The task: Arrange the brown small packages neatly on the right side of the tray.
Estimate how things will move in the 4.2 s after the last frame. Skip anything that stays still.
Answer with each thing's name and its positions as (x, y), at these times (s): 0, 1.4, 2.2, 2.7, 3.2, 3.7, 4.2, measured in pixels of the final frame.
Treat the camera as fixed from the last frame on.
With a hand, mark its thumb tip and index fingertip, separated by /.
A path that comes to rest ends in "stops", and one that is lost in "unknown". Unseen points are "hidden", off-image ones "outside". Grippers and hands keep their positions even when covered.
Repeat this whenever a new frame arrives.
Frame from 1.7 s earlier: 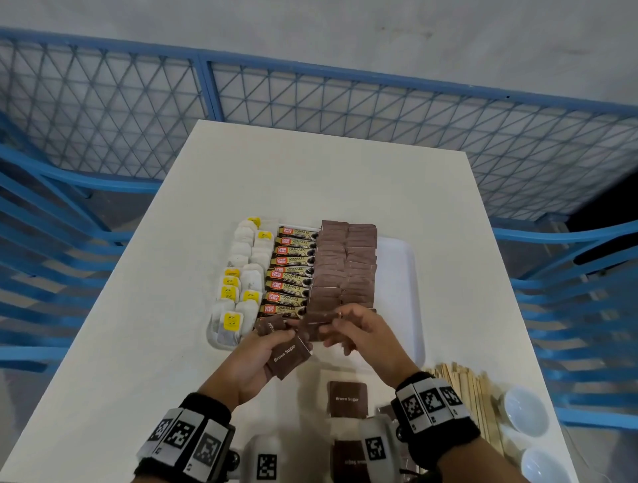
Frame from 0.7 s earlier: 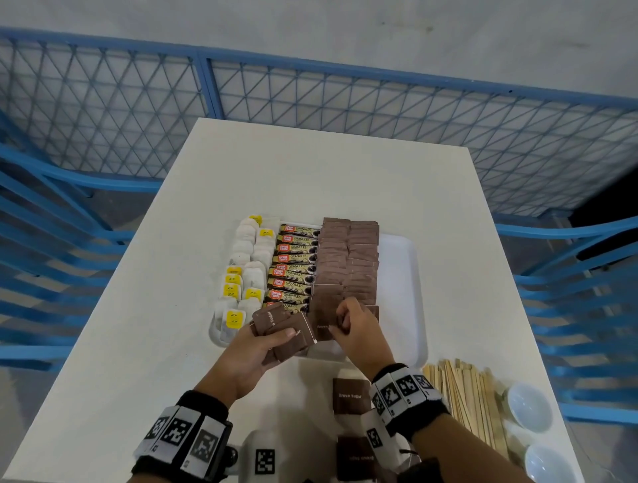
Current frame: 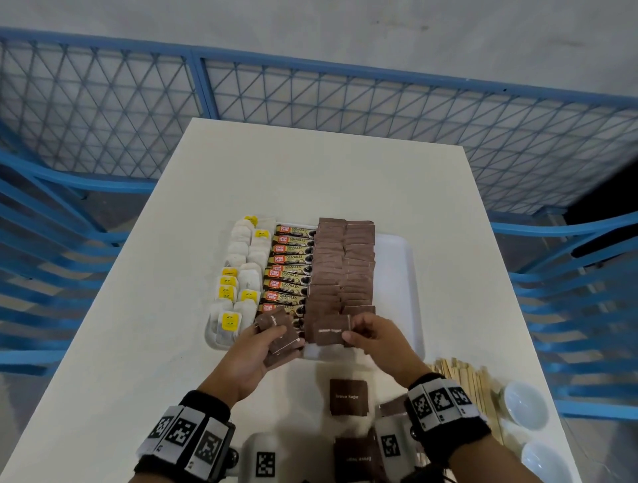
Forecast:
handful of brown sugar packets: (280, 337) (285, 333) (285, 338) (284, 336) (310, 333) (320, 328) (321, 340)
brown sugar packet: (332, 330) (354, 328) hidden hidden hidden hidden hidden
left hand: (286, 327)/(294, 318) (290, 330)/(298, 318) (293, 328)/(303, 319) (287, 333)/(296, 317) (308, 334)/(314, 317) (326, 354)/(333, 339) (350, 395)/(352, 369)
right hand: (342, 334)/(346, 334) (350, 339)/(353, 311) (335, 328)/(334, 324) (326, 339)/(333, 335) (329, 316)/(330, 302) (361, 339)/(361, 335) (370, 333)/(376, 327)

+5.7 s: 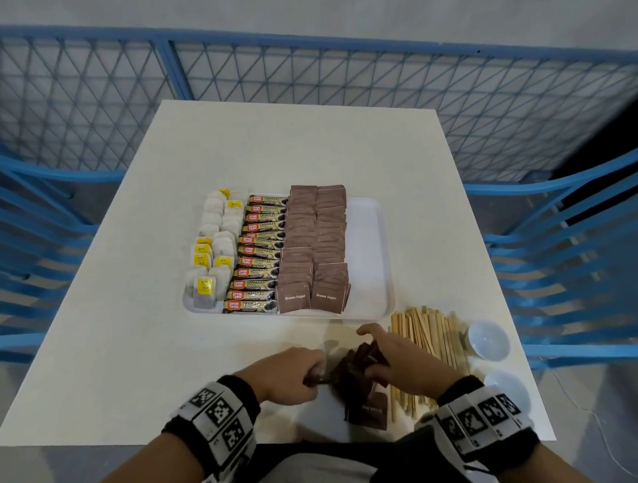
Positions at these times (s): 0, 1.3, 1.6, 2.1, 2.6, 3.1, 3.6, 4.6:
small stack of brown sugar packets: (319, 377) (336, 351) (348, 353) hidden hidden hidden hidden hidden
small stack of brown sugar packets: (367, 409) (367, 409) (367, 409) (364, 388) (284, 303) hidden hidden hidden
loose bunch of brown sugar packets: (359, 368) (367, 356) (389, 340) (392, 335) (328, 311) (258, 293) (249, 294) (227, 291)
brown sugar packet: hidden hidden hidden hidden hidden hidden (271, 305) (288, 299)
left hand: (313, 385)/(313, 376) (343, 363)/(344, 358) (355, 372)/(353, 357) (350, 386)/(356, 360) (302, 315)/(304, 290) (263, 286)/(272, 271) (260, 293)/(259, 271) (233, 289)/(230, 268)
right hand: (365, 370)/(354, 330) (365, 362)/(364, 340) (388, 343)/(386, 322) (386, 337)/(387, 318) (318, 307)/(320, 289) (273, 270)/(272, 271) (276, 289)/(283, 285) (291, 288)/(299, 277)

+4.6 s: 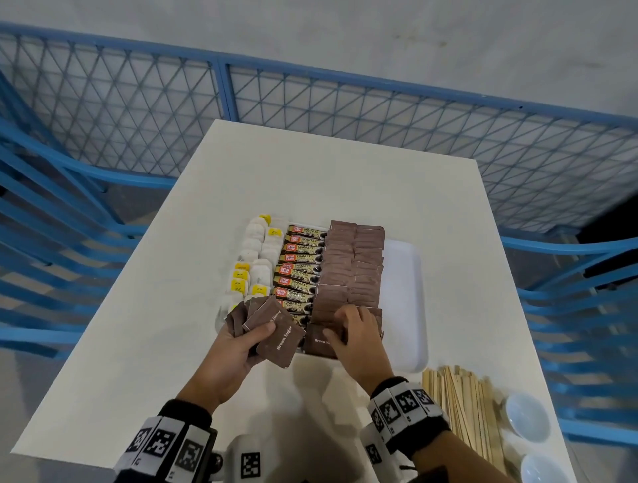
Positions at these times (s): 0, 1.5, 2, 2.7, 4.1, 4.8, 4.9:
loose bunch of brown sugar packets: (267, 328) (278, 323) (275, 322) (284, 320) (293, 324) (299, 326) (300, 325)
brown sugar packet: hidden hidden (331, 331) (358, 347) hidden hidden hidden
left hand: (272, 325)/(272, 303) (290, 329)/(289, 303) (288, 317)/(291, 305) (294, 320)/(295, 303) (301, 323)/(307, 313) (322, 333)/(321, 322) (321, 330)/(322, 321)
right hand: (326, 329)/(335, 318) (317, 312)/(315, 301) (338, 334)/(342, 333) (363, 352)/(374, 339) (363, 351)/(373, 343) (338, 332)/(334, 326) (334, 332)/(334, 329)

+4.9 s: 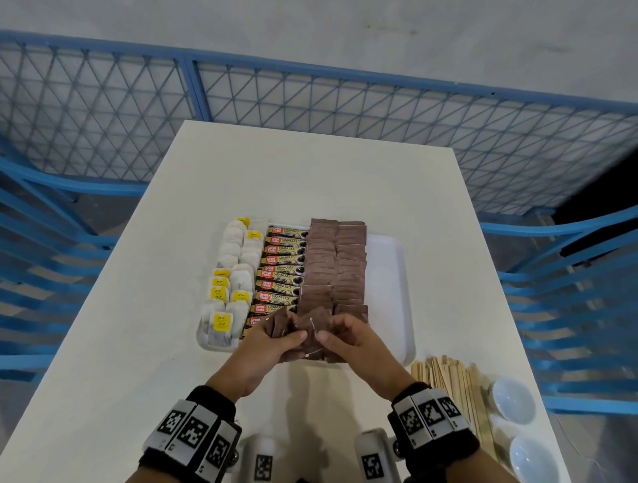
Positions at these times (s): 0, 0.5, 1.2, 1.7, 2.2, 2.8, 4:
loose bunch of brown sugar packets: (284, 330) (270, 335) (287, 341) (281, 337) (304, 343) (306, 344) (313, 344)
brown sugar packet: (314, 331) (344, 345) hidden hidden hidden hidden hidden
brown sugar packet: hidden hidden hidden (332, 345) (343, 349) (341, 348) (348, 348)
left hand: (306, 334)/(307, 324) (280, 334)/(290, 320) (297, 345)/(306, 325) (284, 326)/(304, 324) (307, 347)/(309, 335) (305, 364)/(306, 337) (313, 371)/(306, 333)
right hand: (319, 334)/(319, 331) (353, 344)/(350, 337) (322, 335)/(327, 318) (333, 351)/(332, 342) (343, 354)/(345, 340) (336, 361)/(342, 335) (338, 359)/(353, 317)

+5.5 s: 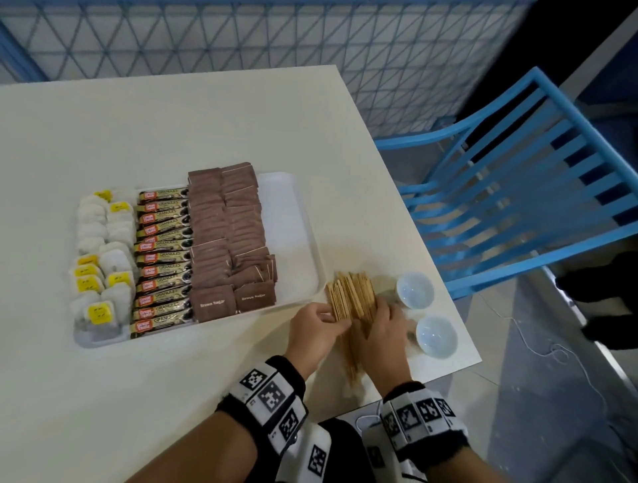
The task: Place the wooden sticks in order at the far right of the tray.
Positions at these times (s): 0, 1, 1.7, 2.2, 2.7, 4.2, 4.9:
bundle of wooden stir sticks: (353, 319) (341, 318) (324, 316) (299, 307) (284, 296) (306, 301) hidden
left hand: (353, 320)/(337, 309) (335, 306)/(343, 299) (337, 290)/(340, 301) (310, 281)/(313, 282) (295, 268)/(295, 268) (316, 304)/(314, 291) (302, 320)/(313, 303)
right hand: (356, 324)/(377, 303) (337, 318)/(338, 314) (320, 315)/(323, 302) (298, 316)/(304, 278) (296, 313)/(310, 259) (287, 311)/(280, 270) (261, 312)/(253, 302)

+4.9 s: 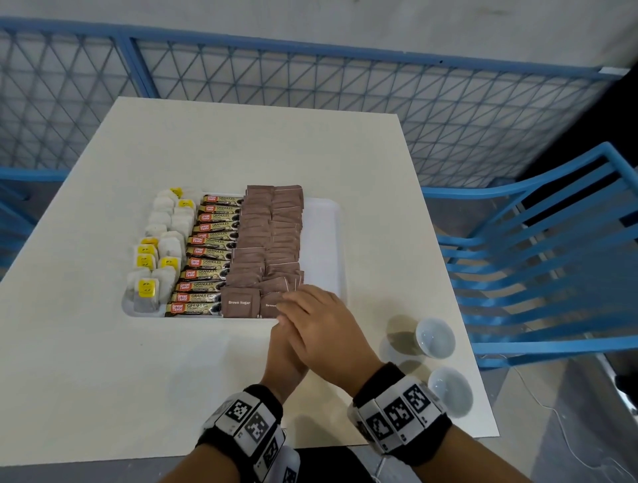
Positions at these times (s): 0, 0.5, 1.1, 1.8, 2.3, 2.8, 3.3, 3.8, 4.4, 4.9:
bundle of wooden stir sticks: hidden hidden (329, 303) (340, 293) (306, 279) (281, 297) (302, 301) (339, 287) (348, 310) (328, 320)
single wooden stir stick: hidden hidden hidden hidden hidden hidden (204, 312) (204, 312) (261, 352) (235, 273)
left hand: (316, 338)/(330, 323) (325, 325)/(321, 310) (339, 301)/(317, 289) (337, 344)/(298, 254) (291, 277)/(316, 284) (265, 271)/(285, 276) (291, 265)/(307, 306) (266, 337)/(272, 316) (265, 391)/(268, 385) (274, 309)/(273, 307)
right hand: (280, 316)/(276, 306) (277, 310)/(274, 294) (297, 300)/(295, 292) (322, 263)/(311, 278) (271, 266)/(282, 267) (256, 268)/(259, 268) (290, 273)/(287, 279) (330, 258)/(333, 259) (343, 278)/(345, 282) (315, 282)/(318, 287)

